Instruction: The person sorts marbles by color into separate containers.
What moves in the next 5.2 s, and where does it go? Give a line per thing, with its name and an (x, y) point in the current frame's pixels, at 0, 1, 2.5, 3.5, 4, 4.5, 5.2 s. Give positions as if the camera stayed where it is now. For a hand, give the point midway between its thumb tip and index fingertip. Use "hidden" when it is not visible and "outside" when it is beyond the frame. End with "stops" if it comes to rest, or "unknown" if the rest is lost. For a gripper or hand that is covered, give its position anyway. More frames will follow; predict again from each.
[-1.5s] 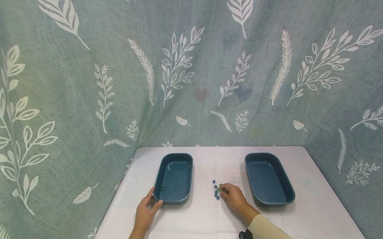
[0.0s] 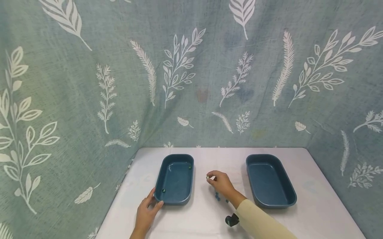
green marble: (208, 177) (192, 177) (170, 187) stops
right hand: (200, 177) (187, 176) (183, 176) (198, 179) (210, 181) (214, 185) (214, 188)

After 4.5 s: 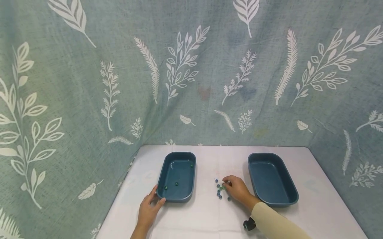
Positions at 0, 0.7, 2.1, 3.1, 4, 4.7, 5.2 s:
green marble: (221, 188) (222, 187) (225, 180) (210, 175) (201, 171) (197, 167) (196, 164)
right hand: (216, 182) (216, 186) (215, 179) (201, 175) (191, 172) (186, 171) (184, 170)

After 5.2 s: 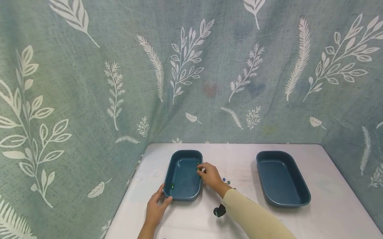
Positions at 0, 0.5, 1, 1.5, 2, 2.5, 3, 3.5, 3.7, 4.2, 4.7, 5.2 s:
green marble: (197, 169) (186, 183) (186, 183) (186, 183) (186, 183) hidden hidden hidden hidden hidden hidden hidden
right hand: (190, 169) (192, 169) (199, 169) (207, 173) (216, 180) (223, 186) (224, 185) (222, 181) stops

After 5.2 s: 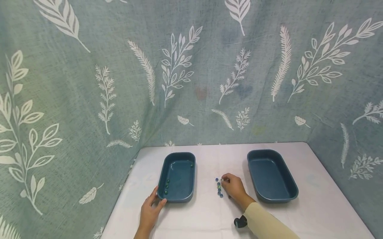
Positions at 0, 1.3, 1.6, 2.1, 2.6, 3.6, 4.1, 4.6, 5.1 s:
green marble: (222, 180) (210, 177) (206, 176) (201, 175) (197, 176) (194, 171) (174, 175) stops
right hand: (215, 180) (202, 176) (198, 175) (192, 176) (189, 177) (185, 175) (187, 176) (200, 175) (210, 173)

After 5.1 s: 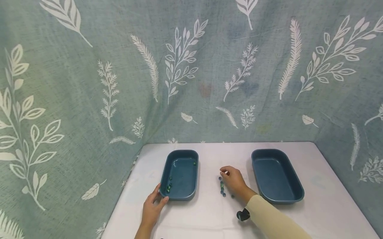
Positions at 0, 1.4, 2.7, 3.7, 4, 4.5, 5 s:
green marble: (222, 186) (222, 184) (223, 179) (216, 175) (212, 175) (207, 173) (202, 172)
right hand: (213, 172) (214, 182) (216, 178) (208, 175) (204, 174) (199, 173) (194, 171)

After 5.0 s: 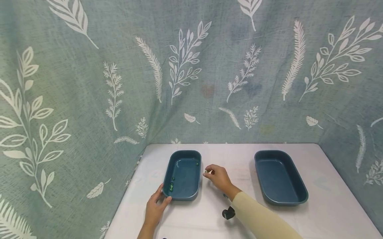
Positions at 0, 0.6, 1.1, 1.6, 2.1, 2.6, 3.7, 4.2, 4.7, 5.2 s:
green marble: (205, 172) (201, 169) (199, 168) (197, 168) (197, 167) (180, 171) (180, 171) (180, 171) hidden hidden
left hand: (160, 189) (160, 189) (160, 189) (160, 189) (161, 189) (161, 189) (157, 187) (157, 188) (158, 184) (184, 187)
right hand: (197, 171) (194, 169) (191, 169) (190, 169) (190, 169) (192, 169) (235, 170) (266, 174) (289, 184) (294, 190)

